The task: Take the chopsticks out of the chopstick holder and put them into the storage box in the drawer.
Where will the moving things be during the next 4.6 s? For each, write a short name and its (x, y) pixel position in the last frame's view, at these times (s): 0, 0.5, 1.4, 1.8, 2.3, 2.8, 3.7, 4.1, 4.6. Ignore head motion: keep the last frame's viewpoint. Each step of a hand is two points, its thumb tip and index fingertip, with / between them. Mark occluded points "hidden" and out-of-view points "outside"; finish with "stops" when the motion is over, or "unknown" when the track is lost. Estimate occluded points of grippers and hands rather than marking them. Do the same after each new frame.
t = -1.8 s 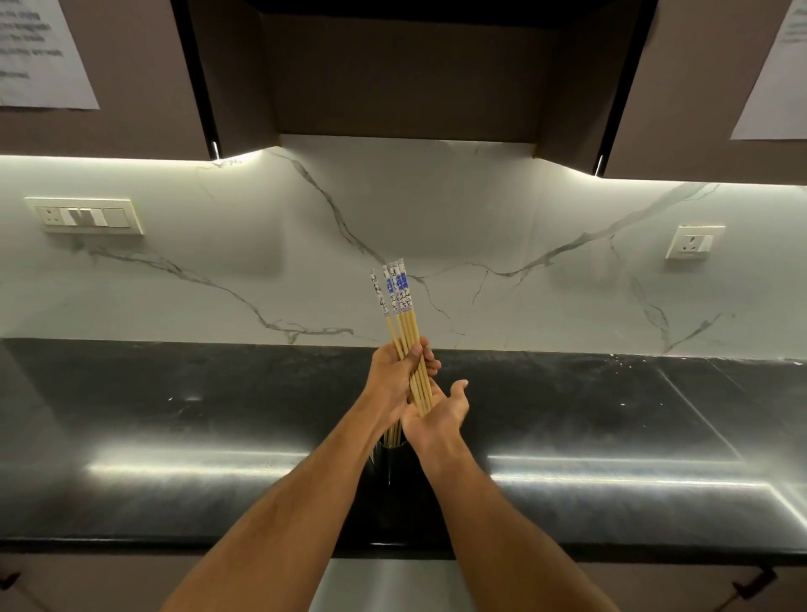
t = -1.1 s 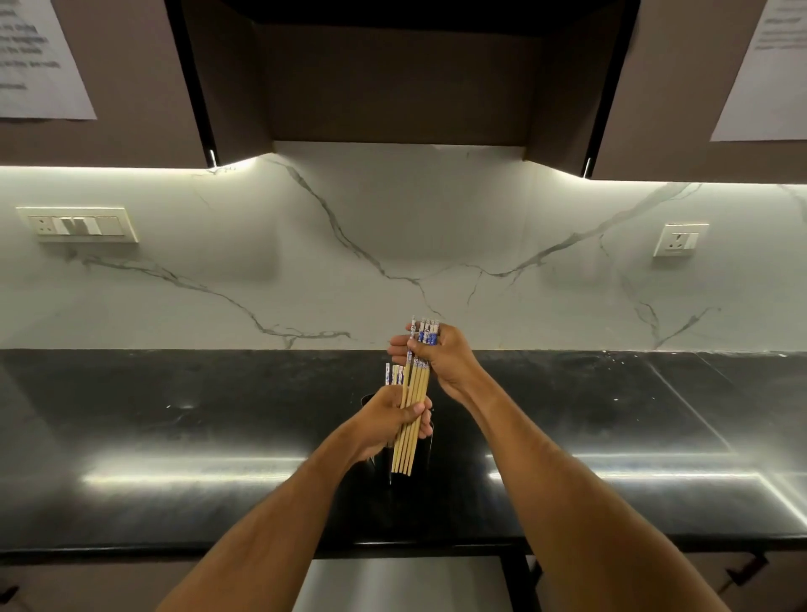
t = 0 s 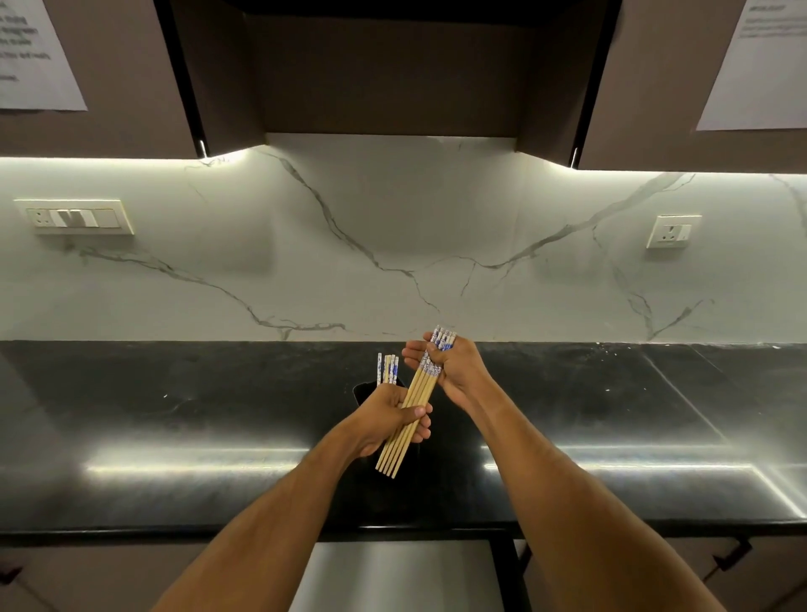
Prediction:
bunch of wooden chopsticks with blue-white tops: (416, 401) (404, 413) (389, 598) outside outside outside stops
left hand: (423, 411)/(429, 412) (386, 425)/(389, 420) outside/(382, 588) outside outside outside outside outside outside
right hand: (431, 347)/(421, 339) (408, 415)/(399, 398) (411, 610)/(403, 599) outside outside outside outside outside outside

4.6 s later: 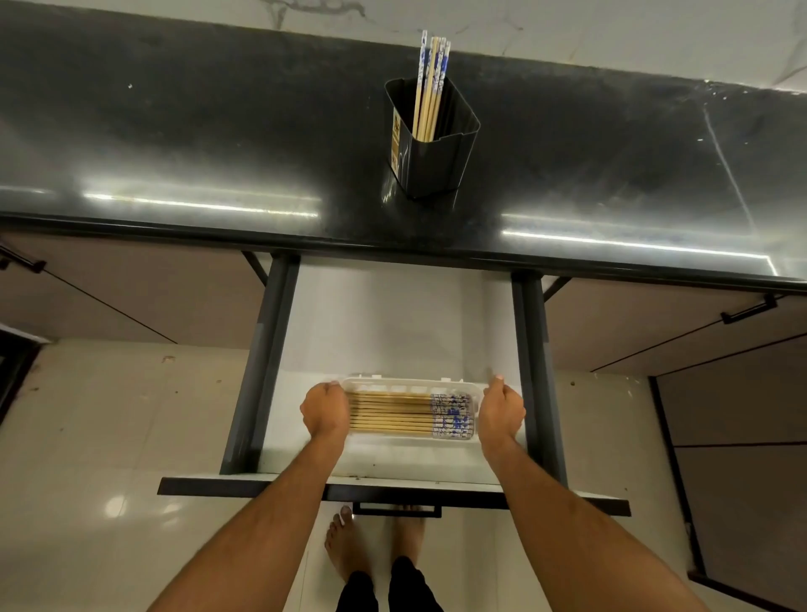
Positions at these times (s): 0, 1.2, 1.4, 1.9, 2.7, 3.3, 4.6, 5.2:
bunch of wooden chopsticks with blue-white tops: (427, 101) (427, 101) (427, 101) (433, 93) (433, 108) (434, 106) (447, 36) (463, 19)
left hand: (329, 386)/(345, 396) (400, 116)/(399, 110) (423, 42)/(419, 41) (438, 50)/(434, 64) (428, 57)/(431, 64) (438, 56)/(441, 67) outside outside
right hand: (500, 378)/(481, 388) (478, 136)/(497, 127) (476, 51)/(494, 42) (452, 49)/(457, 50) (443, 55)/(442, 44) (439, 47)/(445, 31) outside outside

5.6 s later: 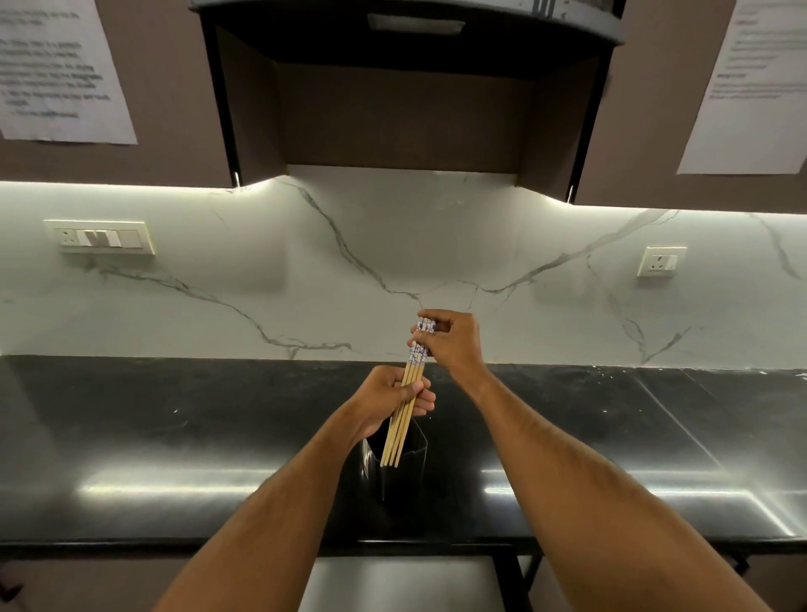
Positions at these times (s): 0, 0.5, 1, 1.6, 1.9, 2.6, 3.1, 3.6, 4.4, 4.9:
bunch of wooden chopsticks with blue-white tops: (407, 392) (373, 471) (376, 491) (393, 598) outside outside outside outside outside outside
left hand: (418, 385)/(428, 387) (398, 440)/(409, 443) (388, 482)/(390, 483) (372, 605)/(386, 580) outside outside outside outside outside (362, 575)/(351, 534)
right hand: (418, 338)/(423, 315) (401, 383)/(409, 356) (420, 439)/(440, 399) (422, 593)/(416, 583) outside outside outside outside outside (411, 579)/(422, 530)

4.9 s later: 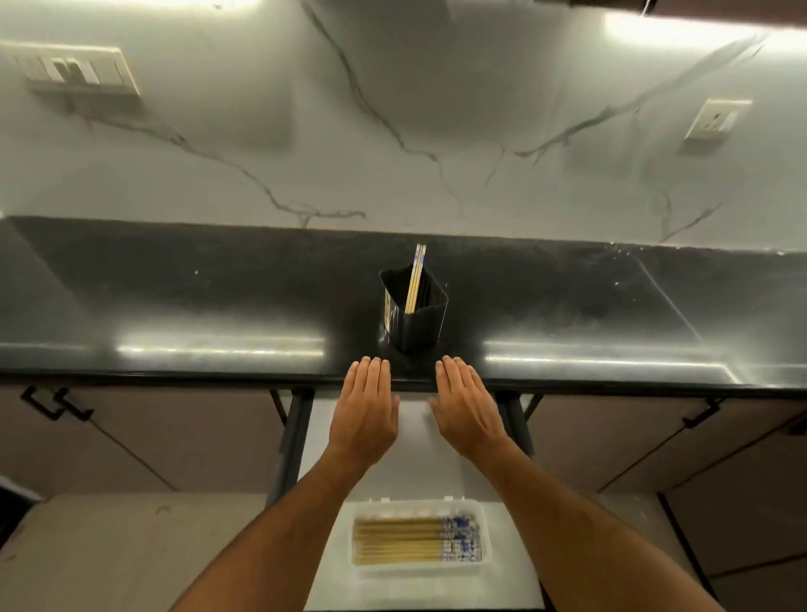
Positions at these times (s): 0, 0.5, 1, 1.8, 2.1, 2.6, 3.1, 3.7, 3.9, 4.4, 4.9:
small bunch of wooden chopsticks with blue-white tops: (414, 286) (414, 286) (414, 286) (418, 268) (418, 247) (422, 240) (406, 237) (403, 188) (400, 189) (404, 195) (406, 207)
left hand: (393, 396)/(381, 367) (409, 272)/(394, 237) (415, 255)/(401, 232) (417, 267)/(418, 263) (425, 233)/(430, 242) (431, 223)/(441, 230) (420, 212)/(427, 222) (388, 160)/(400, 161) (385, 163)/(397, 163) (392, 173)/(406, 169) (401, 176)/(413, 174)
right hand: (434, 402)/(444, 366) (443, 281)/(463, 246) (433, 251)/(447, 221) (414, 250)/(418, 241) (420, 213)/(427, 205) (441, 162)/(445, 163) (511, 55)/(509, 64) (450, 222)/(445, 217) (433, 237)/(429, 236) (418, 240)/(416, 239) (415, 253)/(411, 256)

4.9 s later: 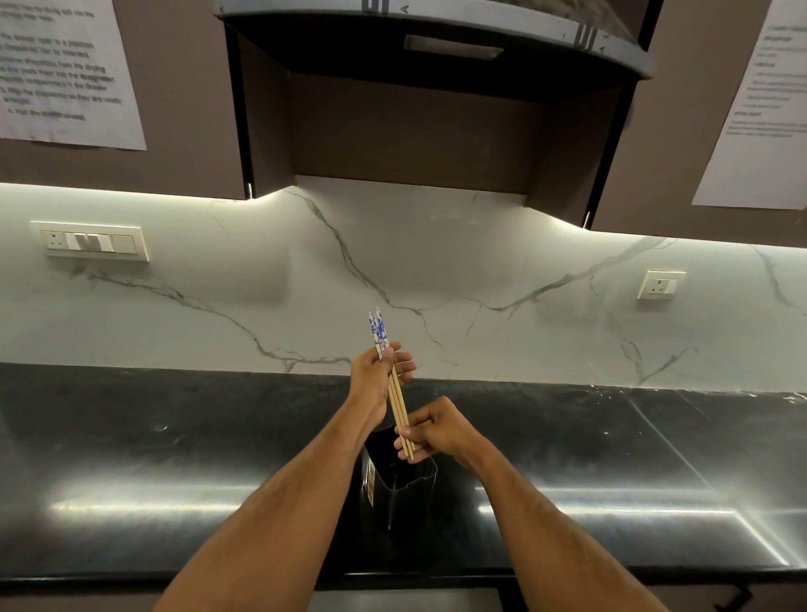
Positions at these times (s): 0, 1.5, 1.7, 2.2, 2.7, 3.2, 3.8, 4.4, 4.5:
small bunch of wooden chopsticks with blue-white tops: (392, 384) (387, 389) (375, 409) (369, 442) (391, 463) (430, 510) outside outside outside
left hand: (388, 352)/(399, 350) (386, 358)/(400, 360) (393, 381)/(401, 391) (396, 440)/(399, 452) (391, 471)/(391, 475) (408, 520)/(414, 520) outside outside outside
right hand: (402, 431)/(398, 432) (395, 438)/(394, 435) (426, 384)/(435, 366) (428, 428)/(422, 432) (435, 461)/(433, 458) (467, 519)/(464, 522) outside outside outside

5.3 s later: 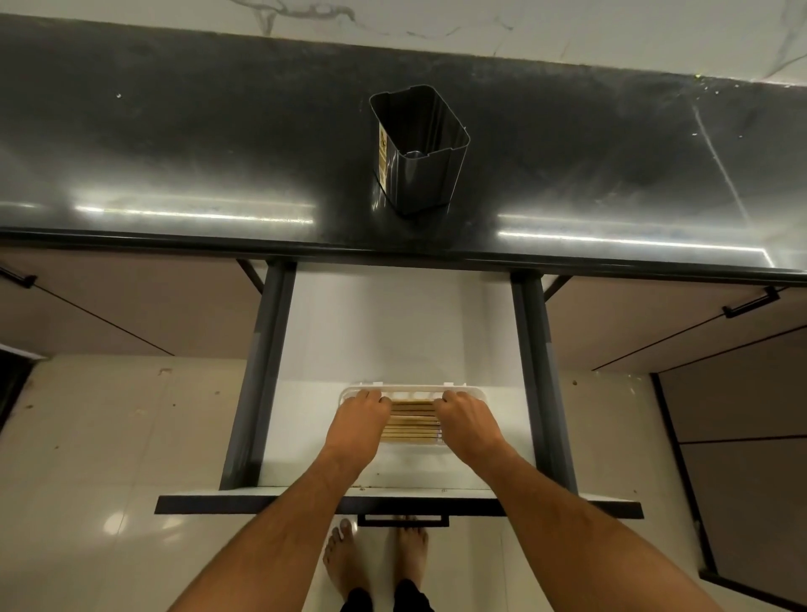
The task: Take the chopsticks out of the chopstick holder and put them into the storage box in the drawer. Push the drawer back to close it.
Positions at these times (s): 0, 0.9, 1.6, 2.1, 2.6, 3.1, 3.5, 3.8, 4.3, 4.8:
kitchen drawer with white interior and black handle: (400, 384) (400, 384) (400, 384) (400, 384) (400, 384) (402, 374) (400, 364) (402, 345) (403, 300) (405, 283)
left hand: (374, 423)/(386, 400) (335, 401)/(352, 413) (335, 397)/(339, 403) (374, 419)/(361, 398) (359, 561)/(348, 515) (372, 571)/(378, 534) (398, 550)/(410, 506) (388, 516)/(401, 462) (394, 406)/(404, 377) (405, 335)/(409, 307)
right hand: (436, 421)/(435, 403) (487, 393)/(473, 409) (479, 396)/(480, 405) (453, 416)/(477, 383) (426, 560)/(447, 511) (426, 561)/(419, 531) (426, 543)/(414, 523) (425, 498)/(408, 473) (419, 393)/(414, 386) (419, 328)/(414, 320)

